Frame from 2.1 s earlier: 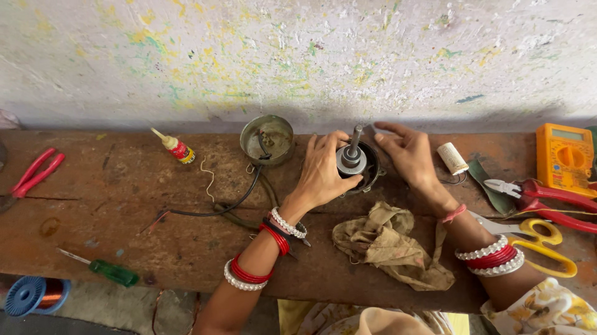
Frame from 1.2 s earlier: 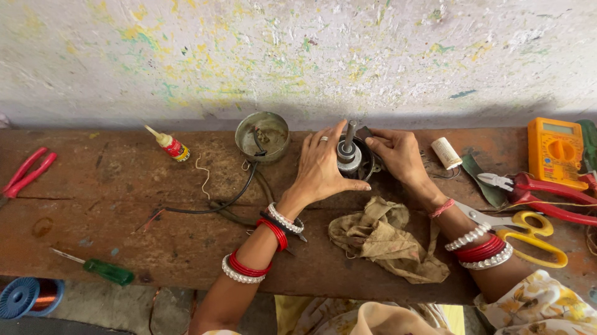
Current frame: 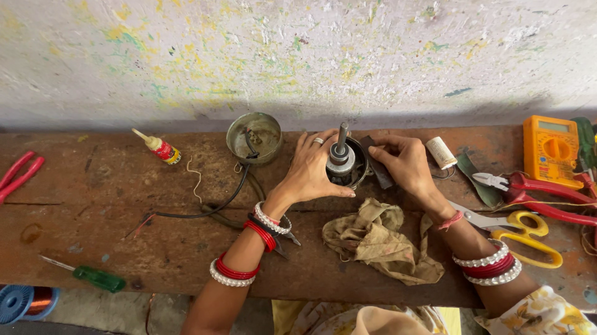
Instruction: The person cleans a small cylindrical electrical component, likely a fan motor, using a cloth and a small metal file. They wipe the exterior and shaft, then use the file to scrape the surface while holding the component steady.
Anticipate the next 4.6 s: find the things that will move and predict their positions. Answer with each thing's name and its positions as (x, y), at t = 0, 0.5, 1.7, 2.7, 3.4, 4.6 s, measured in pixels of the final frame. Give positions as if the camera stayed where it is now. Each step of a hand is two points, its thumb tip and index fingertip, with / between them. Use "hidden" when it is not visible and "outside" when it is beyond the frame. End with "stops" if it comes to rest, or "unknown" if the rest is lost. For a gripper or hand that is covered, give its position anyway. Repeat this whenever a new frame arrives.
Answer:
small flat dark metal file: (377, 162) (378, 162) (381, 159) (374, 171) (367, 174) (368, 173)
right hand: (373, 150)/(373, 144) (374, 149)/(374, 150) (377, 145)/(372, 143) (366, 153)/(367, 155) (360, 153)/(364, 158) (363, 148)/(368, 154)

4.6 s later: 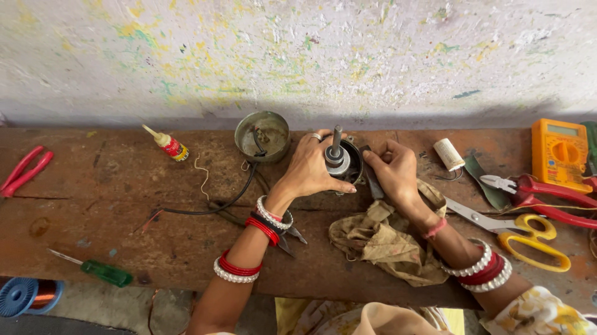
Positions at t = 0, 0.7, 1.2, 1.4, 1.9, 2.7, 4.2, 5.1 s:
small flat dark metal file: (371, 173) (371, 170) (387, 155) (388, 154) (378, 163) (369, 151) (367, 163) (385, 138)
left hand: (353, 190)/(344, 135) (352, 192)/(343, 136) (357, 188)/(334, 127) (351, 176)/(322, 137) (352, 190)/(337, 128) (359, 189)/(343, 134) (357, 191)/(341, 136) (349, 208)/(331, 127)
right hand: (366, 148)/(371, 154) (368, 151)/(373, 155) (386, 133)/(385, 139) (389, 139)/(385, 143) (373, 154)/(374, 150) (361, 148)/(369, 148) (363, 160)/(371, 162) (384, 127)/(382, 126)

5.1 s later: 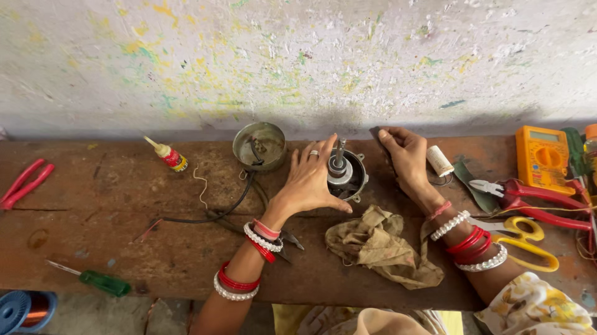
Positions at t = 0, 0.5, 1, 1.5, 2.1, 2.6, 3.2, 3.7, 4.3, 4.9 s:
small flat dark metal file: (382, 144) (382, 159) (376, 159) (377, 167) (374, 165) (376, 168) (381, 163) (381, 166) (385, 177) (379, 176)
left hand: (349, 212)/(331, 135) (324, 194)/(330, 128) (350, 200)/(334, 131) stops
right hand: (381, 134)/(379, 133) (378, 147)/(377, 149) (367, 158)/(372, 159) (367, 170)/(366, 163) (365, 164)/(365, 160) (366, 166)/(366, 162) (371, 167)/(373, 163) (370, 167)/(371, 165) (375, 157)/(375, 162) (372, 154)/(374, 158)

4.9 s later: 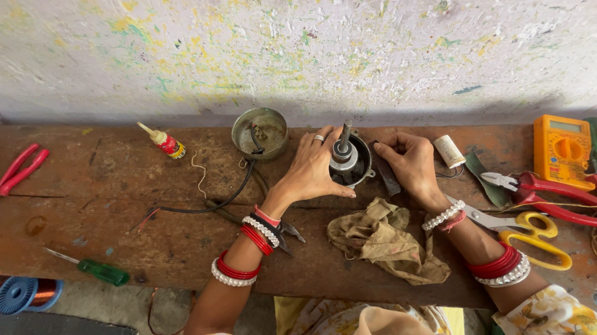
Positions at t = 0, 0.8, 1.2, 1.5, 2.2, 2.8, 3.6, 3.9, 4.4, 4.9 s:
small flat dark metal file: (384, 168) (382, 167) (394, 173) (386, 164) (380, 166) (406, 156) (379, 159) (400, 156) (381, 173) (377, 167)
left hand: (353, 196)/(342, 124) (353, 194)/(343, 124) (354, 195)/(342, 124) (354, 195)/(343, 123) (353, 196)/(344, 125) (354, 196)/(346, 124) (355, 195)/(340, 119) (339, 190)/(337, 121) (359, 189)/(340, 123) (355, 188)/(342, 125)
right hand: (378, 145)/(380, 150) (375, 148)/(378, 149) (384, 158)/(383, 157) (373, 173)/(376, 170) (370, 168)/(374, 168) (384, 161)/(393, 158) (380, 150)/(375, 148) (396, 141)/(390, 141) (380, 158)/(384, 140) (376, 154)/(381, 138)

